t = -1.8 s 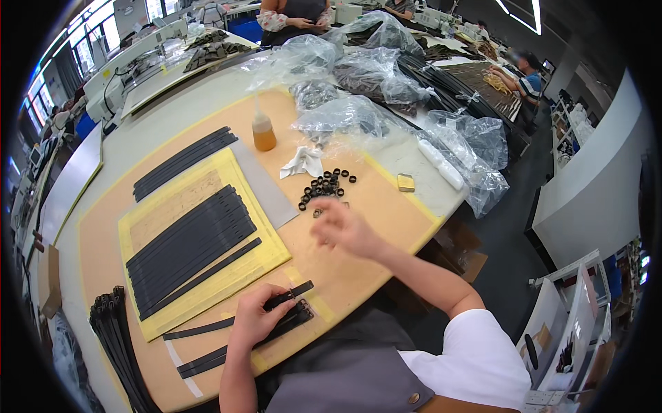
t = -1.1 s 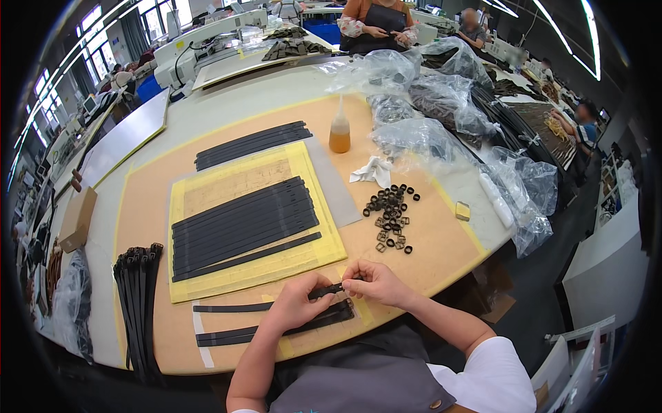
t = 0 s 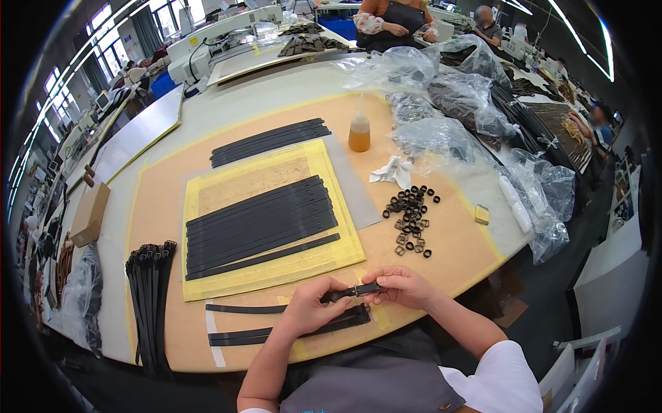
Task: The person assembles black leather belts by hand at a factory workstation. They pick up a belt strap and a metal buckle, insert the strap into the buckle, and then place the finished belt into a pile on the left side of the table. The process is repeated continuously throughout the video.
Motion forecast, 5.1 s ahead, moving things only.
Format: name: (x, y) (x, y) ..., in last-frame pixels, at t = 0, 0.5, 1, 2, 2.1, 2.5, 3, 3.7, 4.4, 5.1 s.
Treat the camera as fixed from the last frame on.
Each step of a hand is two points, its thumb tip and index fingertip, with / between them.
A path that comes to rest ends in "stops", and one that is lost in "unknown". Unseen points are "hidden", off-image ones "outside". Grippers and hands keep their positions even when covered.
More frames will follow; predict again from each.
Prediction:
right hand: (381, 275)/(363, 279) (365, 294)/(355, 288) (352, 301)/(351, 300) (354, 296)/(360, 299) (354, 296)/(359, 299) (355, 296)/(360, 298) (358, 295)/(363, 299) (355, 296)/(361, 300) (356, 298)/(360, 303) (345, 299)/(352, 301)

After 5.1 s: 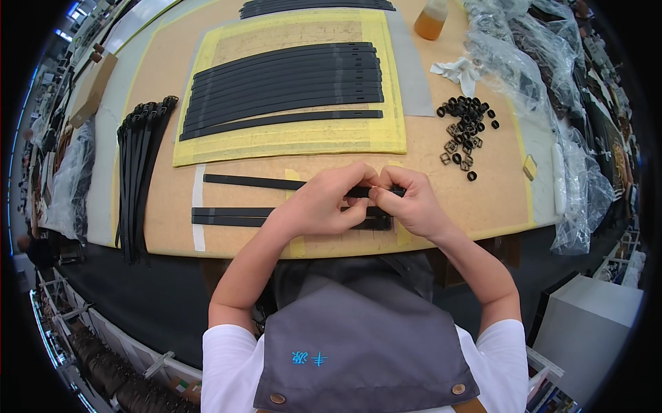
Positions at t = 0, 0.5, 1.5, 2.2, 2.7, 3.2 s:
black leather strap: (300, 185) (292, 201) (293, 207) stops
black leather strap: (279, 119) (278, 122) (287, 166) (292, 180) (296, 177) (294, 175)
black keeper loop: hidden hidden (407, 124) (371, 165) hidden hidden
left hand: (361, 202)/(370, 184) (326, 204)/(327, 199) (368, 160)/(369, 139) (374, 177)/(373, 159) (368, 176)/(367, 159) (365, 174)/(362, 158)
right hand: (372, 194)/(379, 200) (371, 124)/(380, 116) (412, 127)/(406, 127) (375, 161)/(376, 149) (475, 170)/(478, 165) (458, 170)/(462, 158)

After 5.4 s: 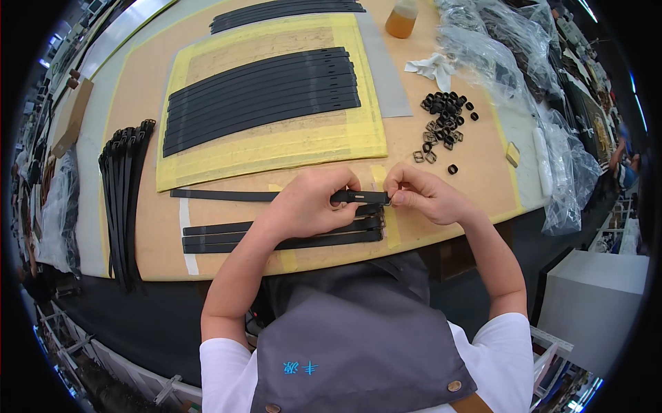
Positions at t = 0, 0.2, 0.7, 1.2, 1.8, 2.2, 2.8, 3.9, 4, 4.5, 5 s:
metal buckle: (388, 197) (381, 204) (361, 197) (363, 189) (364, 180) hidden hidden (387, 186) (386, 189) (374, 181) (361, 172)
black keeper loop: (351, 196) (349, 201) hidden hidden (345, 182) hidden hidden hidden hidden hidden hidden
left hand: (353, 205)/(353, 192) (351, 211)/(352, 196) (354, 206)/(351, 189) (358, 206)/(355, 193) (354, 192)/(348, 177) (358, 205)/(357, 189) (350, 198)/(348, 185) (353, 198)/(355, 184) (351, 201)/(356, 184) (331, 203)/(343, 179) (259, 202)/(257, 196)
right hand: (393, 198)/(392, 196) (382, 203)/(383, 201) (367, 200)/(367, 190) (358, 194)/(363, 187) (399, 169)/(385, 168) (358, 197)/(356, 191) (363, 188)/(367, 193) (359, 191)/(363, 195) (359, 192)/(360, 198) (355, 187)/(365, 196) (328, 186)/(338, 154)

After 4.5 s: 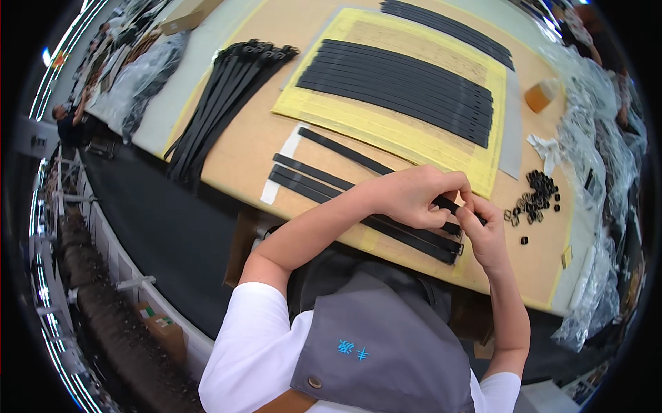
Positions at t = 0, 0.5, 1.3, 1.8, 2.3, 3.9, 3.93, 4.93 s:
bunch of buckled black belts: (367, 218) (367, 218) (355, 255) (289, 256) (169, 94) (220, 92) (222, 91) (222, 85)
metal buckle: (473, 212) (468, 200) hidden hidden hidden hidden hidden hidden
left hand: (437, 210)/(456, 197) (370, 175)/(371, 169) (339, 266)/(345, 256) (308, 269)/(334, 260) (186, 90)/(205, 80) (240, 109)/(229, 84) (237, 110)/(226, 86) (421, 85)/(410, 54)
right hand: (460, 209)/(462, 220) (437, 196)/(457, 175) (372, 274)/(363, 223) (386, 240)/(396, 191) (401, 241)/(413, 196) (400, 241)/(411, 206) (399, 241)/(410, 207) (446, 201)/(469, 174)

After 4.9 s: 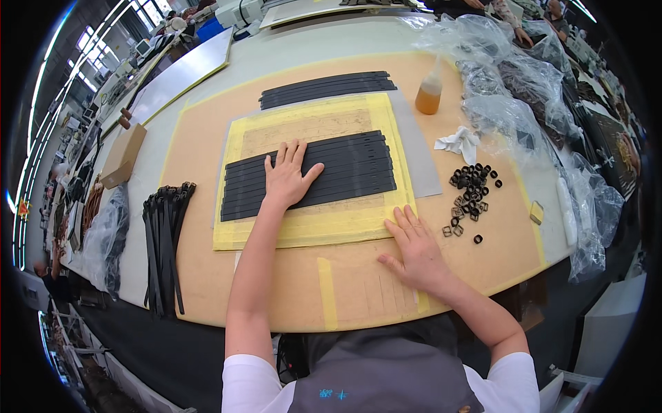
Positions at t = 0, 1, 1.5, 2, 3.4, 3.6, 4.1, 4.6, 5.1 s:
black leather strap: hidden (318, 244) (327, 271) (331, 275) (326, 278) stops
batch of flat black straps: (308, 173) (314, 201) stops
metal buckle: hidden hidden hidden hidden (449, 243) (450, 251) (450, 254) (425, 282) (418, 290)
black keeper loop: (478, 239) (478, 239) (478, 239) (457, 251) hidden hidden hidden (386, 280) (384, 285)
left hand: (319, 165)/(300, 141) (329, 212)/(323, 184) (380, 276)/(387, 264) (393, 279)/(395, 264) (390, 272)/(389, 259) (387, 273)/(386, 261) (388, 275)/(387, 265) (395, 287)/(393, 276) (390, 295)/(389, 284)
right hand: (382, 257)/(392, 222) (396, 242)/(399, 232) (416, 258)/(417, 253) (457, 254)/(455, 247) (451, 244)/(453, 240) (458, 249)/(460, 246) (455, 259)/(456, 255) (430, 281)/(430, 279) (419, 289)/(418, 286)

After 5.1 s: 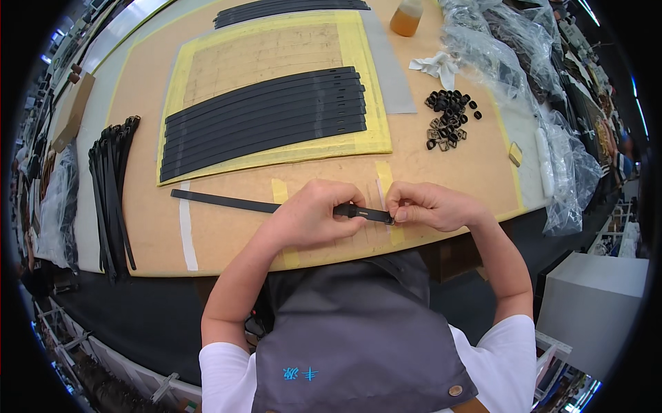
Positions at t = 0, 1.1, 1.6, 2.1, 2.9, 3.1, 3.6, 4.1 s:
metal buckle: (392, 218) hidden (375, 188) (381, 190) (389, 192) (387, 191) stops
black keeper loop: (352, 211) hidden (359, 189) hidden hidden hidden hidden hidden
left hand: (359, 223)/(357, 210) (366, 217)/(363, 200) (359, 200)/(355, 186) (359, 211)/(361, 196) (353, 206)/(352, 193) stops
right hand: (394, 217)/(392, 214) (368, 202)/(374, 195) (409, 171)/(390, 174) (365, 198)/(360, 197) (366, 197)/(368, 200) (366, 197)/(368, 200) (365, 197)/(368, 198) (362, 198)/(362, 198)

